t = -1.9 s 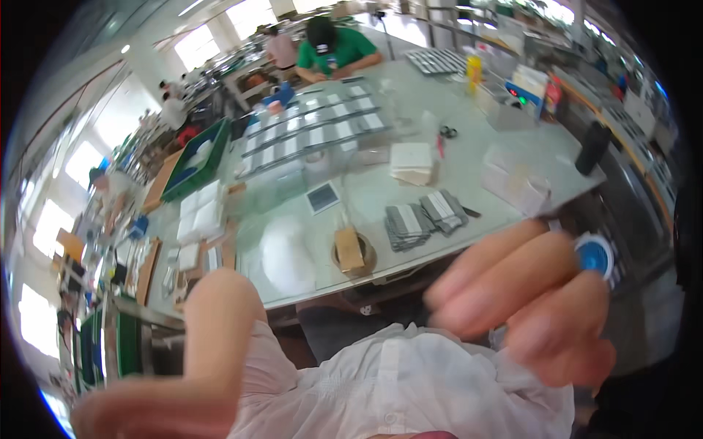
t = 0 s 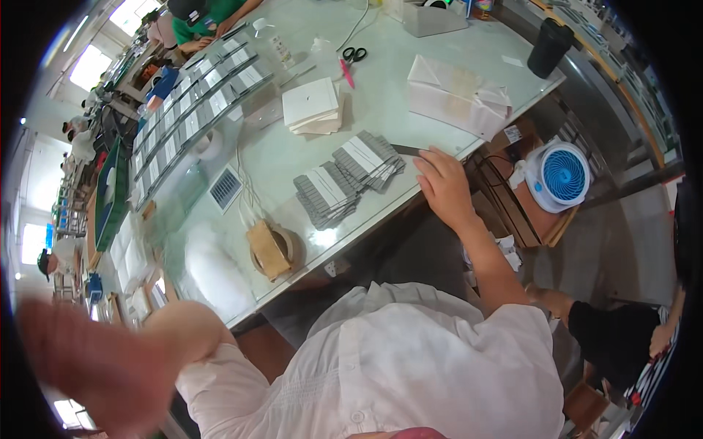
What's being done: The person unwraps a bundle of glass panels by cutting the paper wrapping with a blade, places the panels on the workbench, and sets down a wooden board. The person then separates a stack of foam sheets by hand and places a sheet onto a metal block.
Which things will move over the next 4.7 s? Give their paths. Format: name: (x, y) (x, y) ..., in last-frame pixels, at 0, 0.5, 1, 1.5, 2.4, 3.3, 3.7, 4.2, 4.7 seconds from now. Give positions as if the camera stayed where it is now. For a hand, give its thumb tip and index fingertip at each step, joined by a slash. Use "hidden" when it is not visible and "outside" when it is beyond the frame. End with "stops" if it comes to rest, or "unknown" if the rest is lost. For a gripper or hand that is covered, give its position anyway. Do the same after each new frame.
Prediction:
flat metal blade: (408, 150) (432, 166) (473, 154) (504, 138) (479, 96) (466, 96) (468, 106) hidden hidden
white paper wrapping: (458, 97) (458, 97) (458, 97) (466, 107) (447, 92) (441, 91) (447, 91) (454, 90) (450, 82)
right hand: (425, 178)/(423, 161) (459, 180)/(450, 164) (463, 168)/(461, 162) (502, 147)/(507, 133) (487, 102)/(483, 99) (465, 92)/(460, 101) (478, 113)/(475, 118) (493, 75)/(500, 66) (465, 69)/(482, 60)

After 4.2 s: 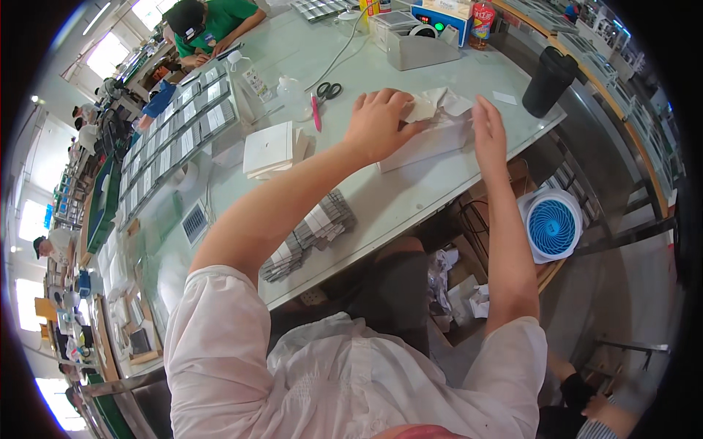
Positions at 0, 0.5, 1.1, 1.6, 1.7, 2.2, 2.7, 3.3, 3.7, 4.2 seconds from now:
white paper wrapping: (426, 130) (419, 122) (411, 114) (413, 116) (413, 117) (408, 117) (403, 117) (402, 117) (399, 120) (393, 121)
left hand: (419, 125)/(411, 100) (389, 99)/(373, 80) (372, 105)/(371, 93) (357, 109)/(358, 101) (351, 114)/(351, 105) (343, 138)/(350, 130) (358, 124)/(359, 131) (362, 140)/(373, 130) (375, 144)/(387, 130) (408, 157)/(384, 123)
right hand: (473, 111)/(484, 100) (441, 105)/(463, 93) (453, 109)/(482, 100) (457, 111)/(475, 105) (458, 111)/(475, 106) (460, 111)/(475, 109) (460, 111)/(474, 109) (460, 112)/(476, 107) (442, 109)/(454, 96) (423, 121)/(449, 96)

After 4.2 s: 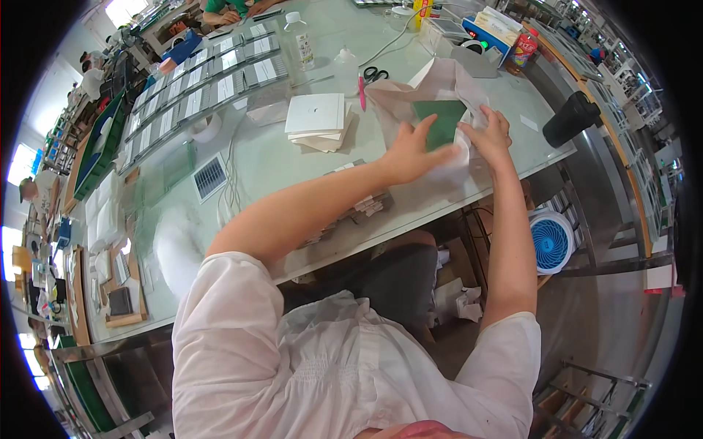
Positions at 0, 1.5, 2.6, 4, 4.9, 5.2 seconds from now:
stack of green glass panels: (433, 121) (417, 128) (276, 127) (263, 125) stops
left hand: (450, 154)/(429, 119) (400, 140)/(424, 134) (263, 136)/(277, 99) (254, 137)/(252, 100) (409, 129)/(437, 114) (436, 133)/(464, 111)

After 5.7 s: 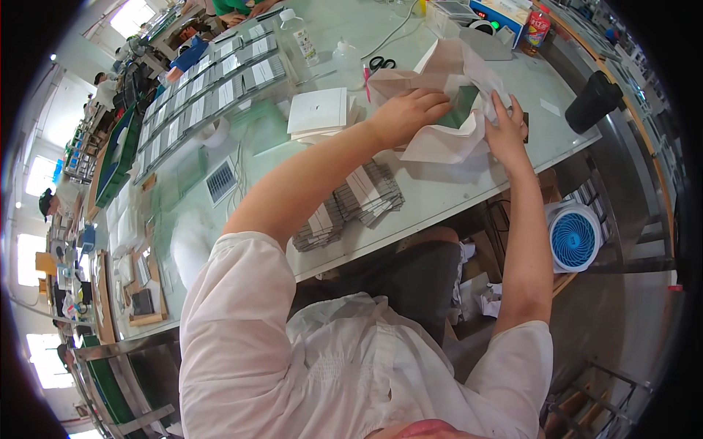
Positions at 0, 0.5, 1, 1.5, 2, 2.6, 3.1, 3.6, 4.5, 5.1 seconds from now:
stack of green glass panels: (456, 109) (445, 112) (315, 116) (246, 158) (257, 144) (261, 141) (252, 137) stops
left hand: (432, 128)/(454, 107) (432, 121)/(454, 120) (304, 111)/(331, 84) (243, 169)/(244, 140) (255, 162)/(256, 130) (260, 158)/(259, 116) (259, 158)/(258, 113) (364, 129)/(373, 102) (468, 108)/(479, 101) (468, 121)/(482, 118)

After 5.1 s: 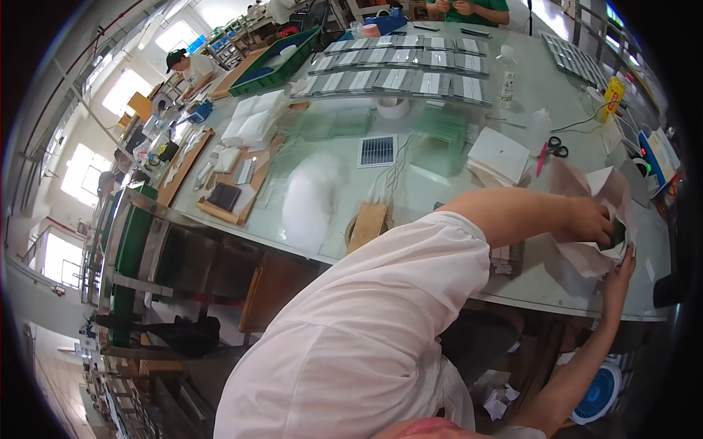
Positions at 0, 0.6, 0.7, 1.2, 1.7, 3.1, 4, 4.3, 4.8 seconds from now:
white paper wrapping: (589, 218) (583, 232) (583, 233) (577, 216) (580, 218) (580, 220) (578, 219) stops
stack of green glass panels: (613, 233) (611, 228) (602, 217) (525, 168) (432, 162) (436, 163) (437, 161) (440, 151) (440, 151)
left hand: (593, 241)/(604, 246) (591, 226)/(599, 235) (584, 217)/(595, 221) (507, 180)/(522, 146) (414, 177)/(420, 148) (421, 178)/(429, 142) (414, 175)/(432, 154) (430, 202)/(433, 170) (437, 249)/(430, 221)
right hand: (617, 264)/(630, 244) (614, 257)/(628, 240) (613, 255)/(628, 238) stops

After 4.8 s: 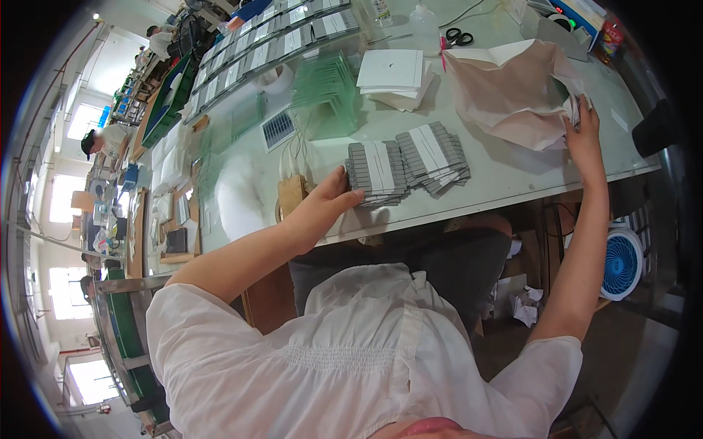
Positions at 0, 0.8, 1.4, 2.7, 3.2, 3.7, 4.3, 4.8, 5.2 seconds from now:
white paper wrapping: (512, 93) (528, 95) (540, 100) (550, 123) (612, 139) (600, 352) (541, 288) (491, 270) (514, 266)
stack of green glass panels: (560, 92) (560, 92) (572, 104) (588, 104) (635, 182) (660, 315) (463, 304) (419, 289) (452, 284)
left hand: (364, 192)/(353, 167) (512, 123)/(530, 108) (564, 102)/(584, 98) (582, 114)/(591, 102) unknown
right hand: (568, 114)/(581, 94) (568, 119)/(583, 98) (575, 122)/(578, 109) (610, 141)/(607, 127) (652, 174)/(645, 145) (649, 337)/(655, 322) (528, 303)/(532, 309) (483, 282)/(491, 288) (525, 283)/(530, 282)

